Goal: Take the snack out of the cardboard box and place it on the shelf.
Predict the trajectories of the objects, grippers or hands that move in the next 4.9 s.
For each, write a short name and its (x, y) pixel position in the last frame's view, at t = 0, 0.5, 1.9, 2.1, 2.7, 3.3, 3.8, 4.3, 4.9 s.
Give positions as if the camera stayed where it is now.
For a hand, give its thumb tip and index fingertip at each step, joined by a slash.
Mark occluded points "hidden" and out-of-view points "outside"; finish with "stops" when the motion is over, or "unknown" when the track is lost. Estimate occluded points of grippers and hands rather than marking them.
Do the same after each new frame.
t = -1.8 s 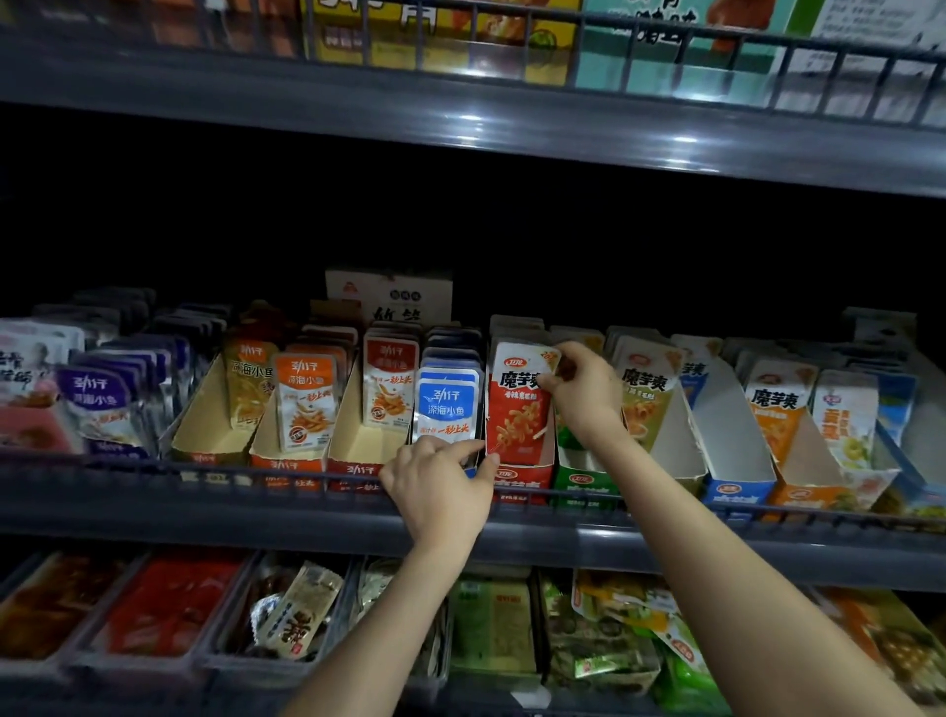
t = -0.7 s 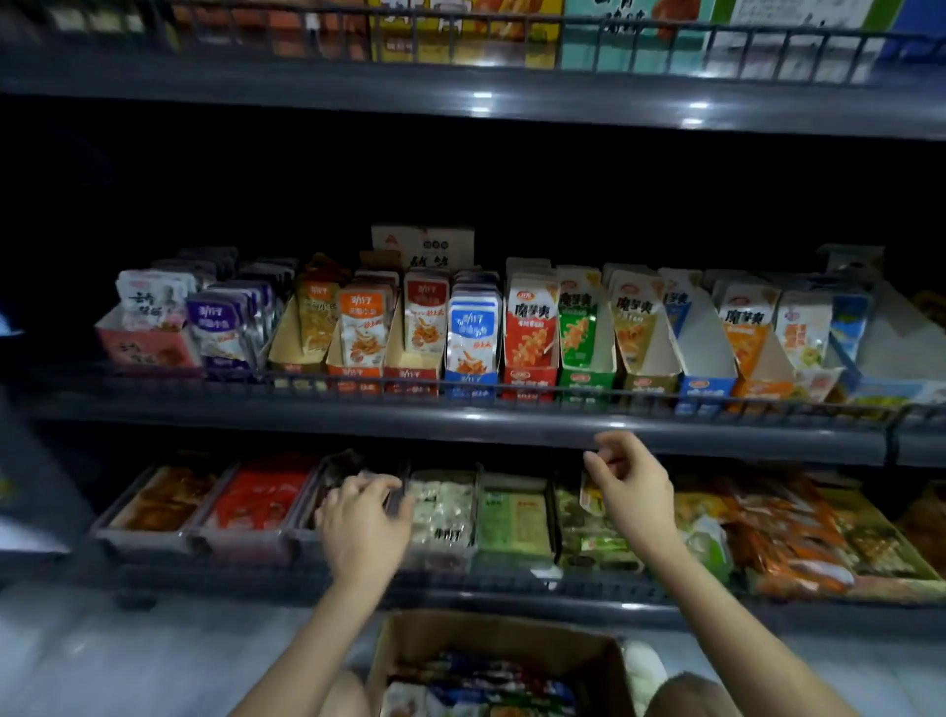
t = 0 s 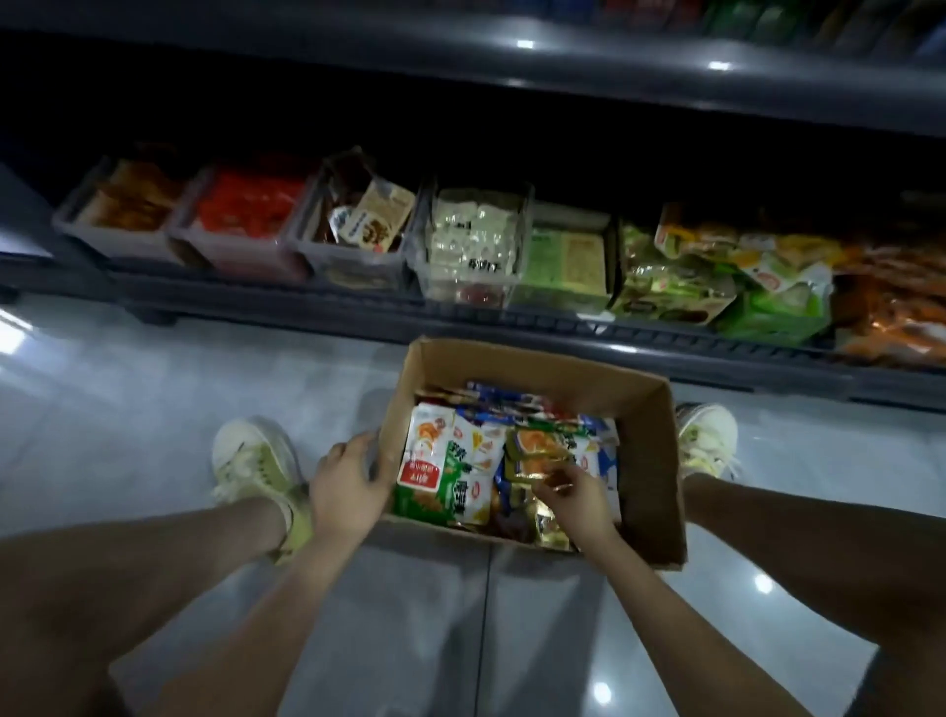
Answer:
green konjac snack packet: (448, 495) (446, 486) (335, 394) (341, 397) (365, 401) (411, 452) (373, 447) (541, 249) outside
green konjac snack packet: (457, 454) (457, 454) (442, 458) (443, 460) (496, 434) (440, 470) (480, 466) (761, 300) outside
left hand: (392, 453)/(375, 434) (407, 438)/(387, 416) (327, 401)/(326, 401) (332, 403)/(332, 404) (359, 406)/(354, 406) (437, 454)/(425, 434) (390, 442)/(378, 424) (536, 260)/(505, 216) outside
right hand: (530, 482)/(538, 473) (480, 493)/(490, 483) (458, 440)/(464, 427) (445, 428)/(448, 436) (528, 415)/(524, 422) (468, 412)/(458, 417) (522, 420)/(515, 427) (882, 241)/(861, 246) outside

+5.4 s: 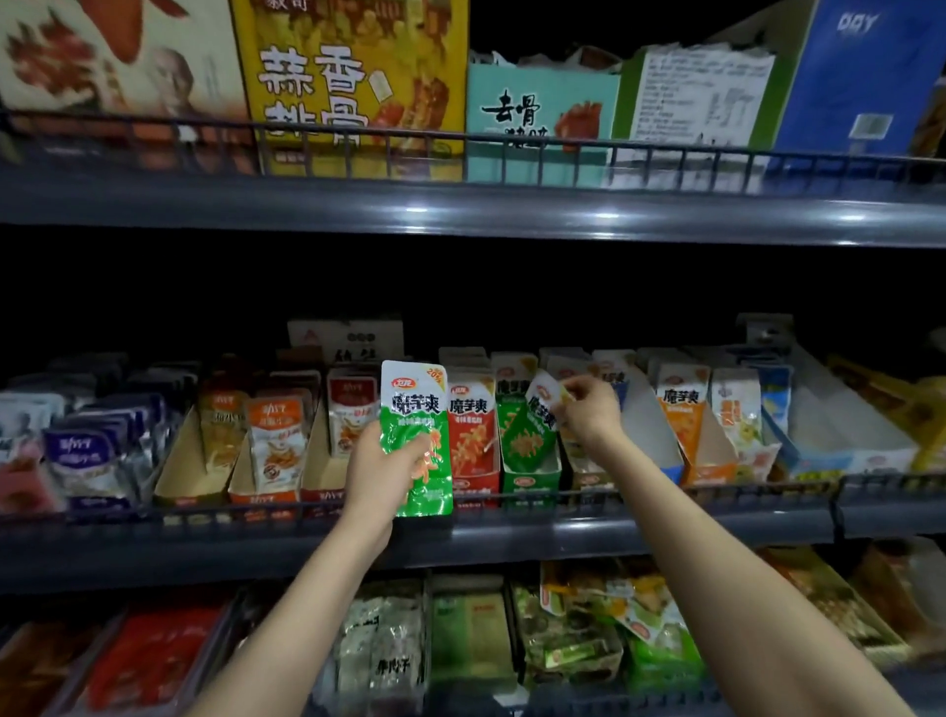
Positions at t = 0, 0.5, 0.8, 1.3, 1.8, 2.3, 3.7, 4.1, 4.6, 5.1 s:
green konjac snack packet: (415, 439) (418, 428) (424, 431) (486, 450) (549, 389) (527, 429) (521, 443) stops
green konjac snack packet: (534, 423) (522, 410) (519, 412) (516, 403) (511, 393) hidden hidden hidden hidden hidden
left hand: (432, 428)/(394, 400) (433, 415)/(392, 393) (438, 416)/(393, 392) (494, 454)/(485, 427) (463, 455)/(438, 435) (459, 457)/(434, 436) (409, 581)/(401, 562) outside outside outside
right hand: (553, 401)/(553, 394) (532, 376)/(533, 363) (525, 375)/(539, 378) (505, 410)/(510, 382) (566, 363)/(575, 347) (532, 402)/(536, 372) (566, 536)/(574, 520) outside outside outside

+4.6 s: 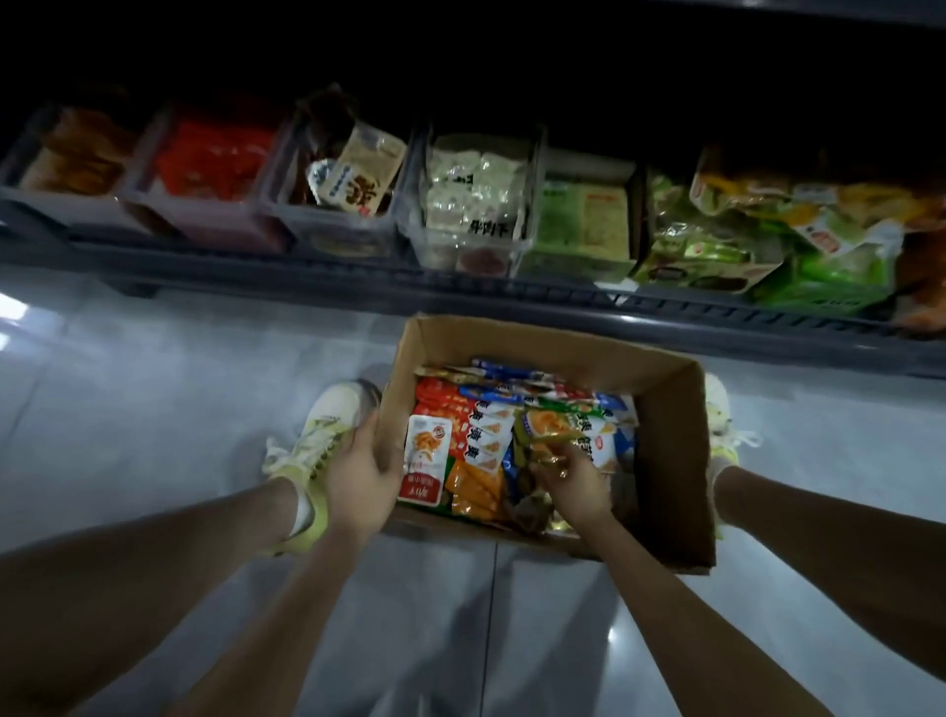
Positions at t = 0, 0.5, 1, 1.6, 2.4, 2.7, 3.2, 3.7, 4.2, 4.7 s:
gold konjac snack packet: (563, 427) (547, 431) (525, 449) (547, 465) (439, 428) (431, 422) (444, 418) (480, 342) outside outside
gold konjac snack packet: (676, 591) (676, 591) (676, 591) (676, 591) (676, 591) (580, 485) (625, 454) hidden hidden hidden
left hand: (398, 437)/(387, 409) (406, 435)/(379, 406) (404, 433)/(380, 404) (506, 428)/(476, 388) (451, 440)/(440, 412) (442, 428)/(434, 406) (449, 426)/(450, 403) (499, 349)/(489, 309) outside outside
right hand: (534, 463)/(544, 444) (523, 461)/(535, 434) (546, 451)/(567, 452) (592, 466)/(600, 443) (587, 473)/(583, 458) (572, 489)/(590, 473) (566, 438)/(575, 433) (795, 337)/(799, 329) outside unknown

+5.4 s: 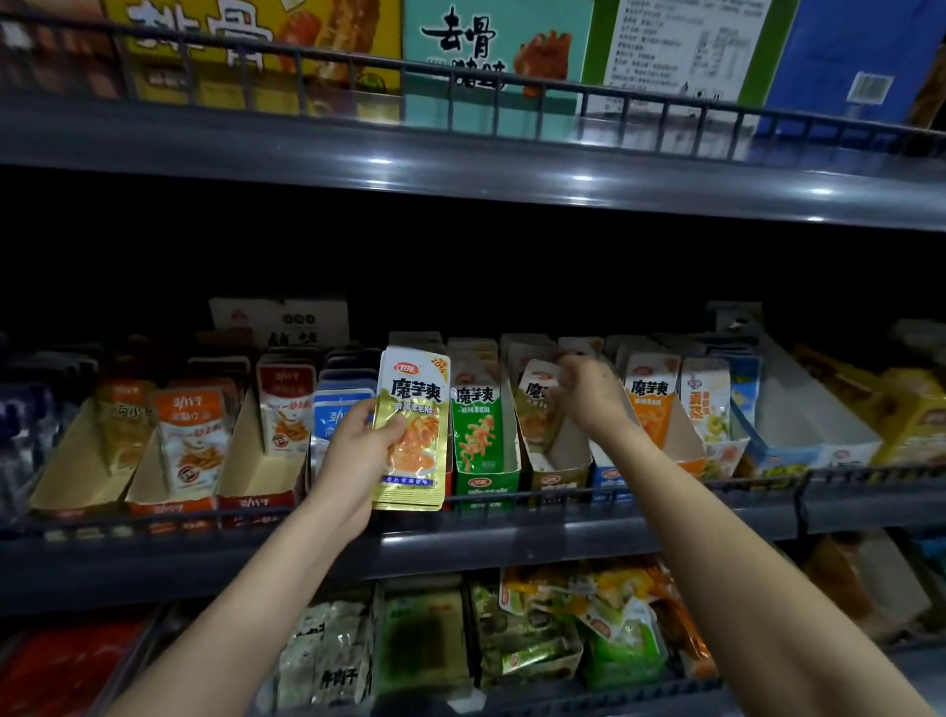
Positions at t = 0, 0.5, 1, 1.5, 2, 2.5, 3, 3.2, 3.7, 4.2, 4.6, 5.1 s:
gold konjac snack packet: (412, 429) (417, 431) (434, 437) (506, 470) (549, 405) (536, 406) stops
gold konjac snack packet: (541, 404) (536, 397) (531, 399) (540, 369) hidden hidden hidden hidden hidden hidden hidden hidden
left hand: (407, 415)/(387, 392) (412, 419)/(390, 392) (431, 422)/(410, 395) (497, 467)/(501, 434) (427, 452)/(381, 430) (426, 458)/(376, 427) (428, 459)/(378, 428) (426, 461)/(376, 430) (377, 550)/(343, 518) outside outside outside
right hand: (554, 386)/(562, 382) (539, 384)/(568, 370) (537, 382)/(564, 359) (530, 446)/(533, 415) (562, 387)/(563, 365) (549, 380)/(562, 358) (545, 383)/(562, 372) (551, 386)/(568, 374) (603, 462)/(609, 447) outside outside outside

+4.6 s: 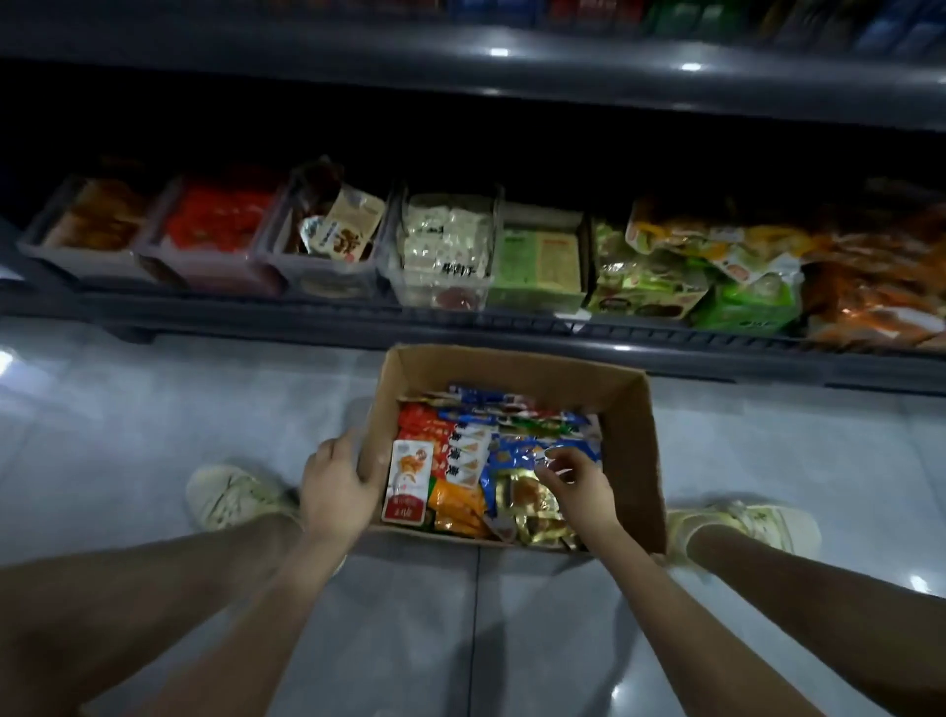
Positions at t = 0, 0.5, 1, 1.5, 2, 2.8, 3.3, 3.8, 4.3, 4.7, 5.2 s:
bunch of red konjac snack packets: (446, 452) (444, 452) (464, 460) (481, 477) (358, 426) (371, 406) (388, 422) (406, 426) (475, 342) (523, 165) outside
bunch of red konjac snack packets: (439, 424) (439, 424) (439, 424) (439, 424) (439, 424) (446, 431) (485, 453) (538, 440) (521, 408) (575, 286) (633, 74)
left hand: (378, 455)/(352, 434) (397, 447)/(371, 413) (400, 451)/(370, 414) (477, 452)/(458, 413) (359, 408)/(352, 411) (370, 391)/(360, 391) (388, 408)/(378, 406) (407, 403)/(396, 395) (499, 339)/(496, 324) (587, 198)/(529, 145) outside
right hand: (534, 466)/(543, 459) (475, 460)/(491, 446) (501, 467)/(503, 455) (531, 465)/(530, 448) (490, 466)/(495, 452) (478, 436)/(479, 444) (534, 461)/(529, 469) (597, 440)/(603, 440) (612, 329)/(639, 324) (620, 157)/(665, 122) outside

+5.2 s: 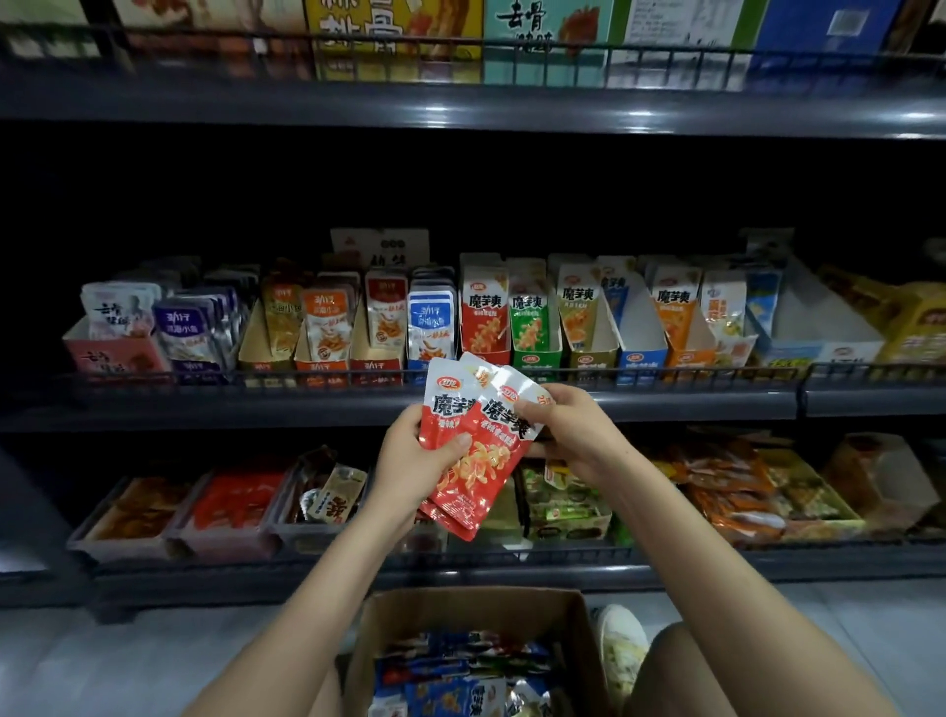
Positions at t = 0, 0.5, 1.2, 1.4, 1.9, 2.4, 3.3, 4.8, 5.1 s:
bunch of red konjac snack packets: (448, 421) (435, 367) (373, 346) (376, 347) (390, 340) (426, 335) (485, 314) (485, 321) hidden
bunch of red konjac snack packets: (486, 449) (480, 392) (481, 321) (483, 321) (481, 319) (477, 309) hidden hidden hidden
left hand: (472, 432)/(451, 404) (437, 364)/(438, 364) (366, 328)/(365, 326) (369, 329)/(368, 329) (383, 325)/(383, 324) (422, 321)/(418, 316) (413, 357)/(391, 350) (374, 596)/(364, 585) (359, 677)/(349, 667)
right hand: (510, 403)/(511, 400) (506, 360)/(507, 357) (492, 299)/(491, 282) (495, 314)/(491, 281) (496, 316)/(499, 279) (474, 300)/(488, 276) (495, 300)/(505, 288) (514, 562)/(517, 561) (516, 679)/(527, 680)

